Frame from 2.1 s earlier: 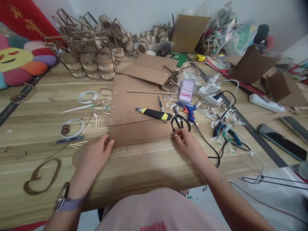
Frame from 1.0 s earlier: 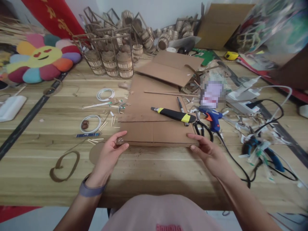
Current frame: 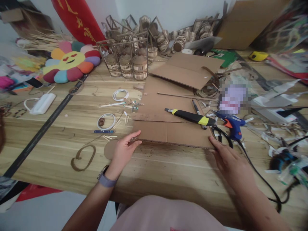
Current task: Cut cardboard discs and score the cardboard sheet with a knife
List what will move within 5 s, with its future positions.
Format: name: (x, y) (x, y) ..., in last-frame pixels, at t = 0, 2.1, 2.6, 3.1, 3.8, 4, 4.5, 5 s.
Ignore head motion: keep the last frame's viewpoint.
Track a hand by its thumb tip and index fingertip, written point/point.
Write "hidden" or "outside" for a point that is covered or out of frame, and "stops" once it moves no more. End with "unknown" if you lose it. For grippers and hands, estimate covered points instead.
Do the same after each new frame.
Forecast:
large cardboard sheet: (171, 112) (171, 120) (170, 125) (171, 125) (174, 125) stops
black scissors: (220, 135) (238, 191) (185, 217) (167, 201) (168, 200) (168, 199) (168, 201) (169, 202)
small metal clip: (133, 140) (146, 156) (155, 164) (158, 168) (161, 168) stops
left hand: (140, 140)/(140, 132) (148, 155)/(140, 164) (154, 161)/(147, 173) (158, 162)/(151, 178) (161, 164)/(153, 178) (160, 164)/(153, 177) (161, 165)/(153, 177) (164, 164)/(158, 177)
right hand: (213, 149)/(205, 137) (234, 193)/(215, 175) (188, 204)/(169, 210) (171, 183)/(153, 188) (176, 177)/(156, 190) (174, 174)/(156, 189) (169, 175)/(158, 186) (167, 176)/(160, 186)

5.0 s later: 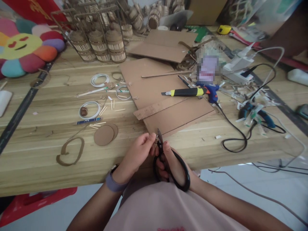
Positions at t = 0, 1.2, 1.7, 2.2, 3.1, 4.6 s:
large cardboard sheet: (161, 95) (161, 96) (161, 96) (161, 96) (161, 97) (152, 95)
black scissors: (167, 161) (167, 159) (166, 159) (166, 159) (167, 158) (165, 141)
small metal clip: (156, 137) (155, 137) (155, 136) (154, 136) (154, 137) (143, 140)
left hand: (158, 133)/(154, 147) (162, 137)/(155, 147) (162, 136)/(154, 148) (162, 136)/(152, 148) (158, 136)/(152, 148) (145, 135)/(149, 147)
right hand: (162, 138)/(157, 153) (164, 130)/(155, 152) (165, 134)/(155, 152) (163, 136)/(157, 152) (164, 138)/(156, 155) (142, 137)/(159, 151)

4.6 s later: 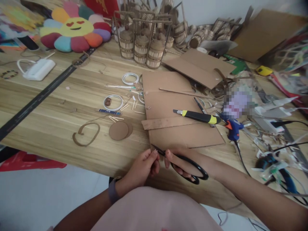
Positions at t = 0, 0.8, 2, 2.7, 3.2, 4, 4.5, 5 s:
large cardboard sheet: (174, 110) (168, 108) (168, 110) (167, 110) (168, 110) (168, 110) (168, 110) (165, 109)
black scissors: (179, 162) (179, 159) (174, 161) (170, 160) (168, 169) (222, 156) (258, 142) (258, 142)
small metal clip: (155, 151) (155, 151) (149, 152) (146, 153) (139, 150) (171, 128) (140, 113) (138, 106)
left hand: (161, 148)/(157, 160) (160, 148)/(157, 160) (153, 152)/(149, 161) (151, 152)/(147, 161) (141, 149)/(135, 163) (171, 131)/(166, 139) (140, 117)/(136, 120) (139, 114)/(138, 108)
right hand: (160, 150)/(167, 167) (166, 157)/(169, 166) (159, 160)/(167, 167) (150, 162)/(167, 164) (151, 176)/(164, 173) (221, 156)/(219, 154) (261, 168)/(230, 163) (222, 136)/(207, 132)

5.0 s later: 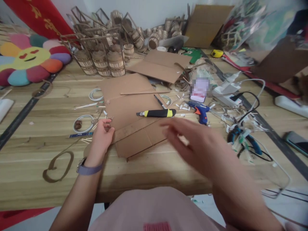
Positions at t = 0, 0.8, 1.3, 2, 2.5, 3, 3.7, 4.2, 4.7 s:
large cardboard sheet: (137, 114) (141, 112) stops
black and yellow utility knife: (157, 114) (157, 114) (157, 114) (155, 117) (192, 124) (200, 142) (206, 140) (198, 141) (199, 142)
left hand: (113, 127)/(111, 122) (111, 118)/(115, 116) (112, 121)/(114, 122) (146, 142)/(151, 127) (146, 144)/(151, 131) (145, 143)/(150, 132) (146, 145)/(153, 137) (144, 144)/(152, 138) (166, 148)/(170, 138)
right hand: (168, 132)/(160, 132) (178, 139)/(172, 130) (180, 138)/(176, 140) (162, 123)/(161, 115) (190, 131)/(187, 130) (201, 141)/(198, 150) (208, 152)/(205, 139) (204, 147)/(196, 136) (205, 147)/(196, 137)

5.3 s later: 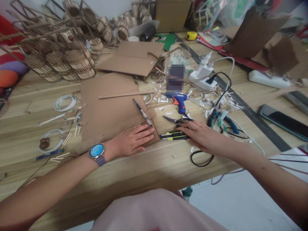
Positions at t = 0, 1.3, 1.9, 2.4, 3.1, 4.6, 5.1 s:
large cardboard sheet: (116, 110) (116, 110) (116, 110) (116, 112) (112, 115) (109, 119) (105, 119)
black and yellow utility knife: (177, 135) (174, 147) (174, 141) (167, 149) (154, 152) (147, 154) (144, 157)
left hand: (145, 149)/(153, 137) (145, 148)/(155, 137) (150, 138)/(157, 129) (150, 139)/(157, 130) (147, 136)/(155, 129) (123, 138)/(131, 129) unknown
right hand: (187, 137)/(175, 130) (176, 151)/(169, 140) (177, 147)/(173, 135) (171, 154)/(167, 141) (157, 158)/(154, 146) (150, 161)/(147, 148) (147, 163)/(142, 151)

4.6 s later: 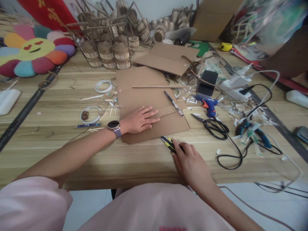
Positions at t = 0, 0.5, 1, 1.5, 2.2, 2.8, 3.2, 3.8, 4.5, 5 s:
black and yellow utility knife: (172, 146) (169, 148) (165, 150) (158, 148) (156, 146) (154, 147) (151, 151) (152, 147) (150, 147) (151, 149)
right hand: (175, 153)/(174, 141) (172, 154)/(168, 142) (168, 155)/(165, 143) (161, 154)/(158, 144) (161, 150)/(157, 141) (159, 151)/(154, 142) (156, 155)/(152, 145) (157, 152)/(151, 142) (153, 151)/(148, 141) (154, 153)/(150, 142)

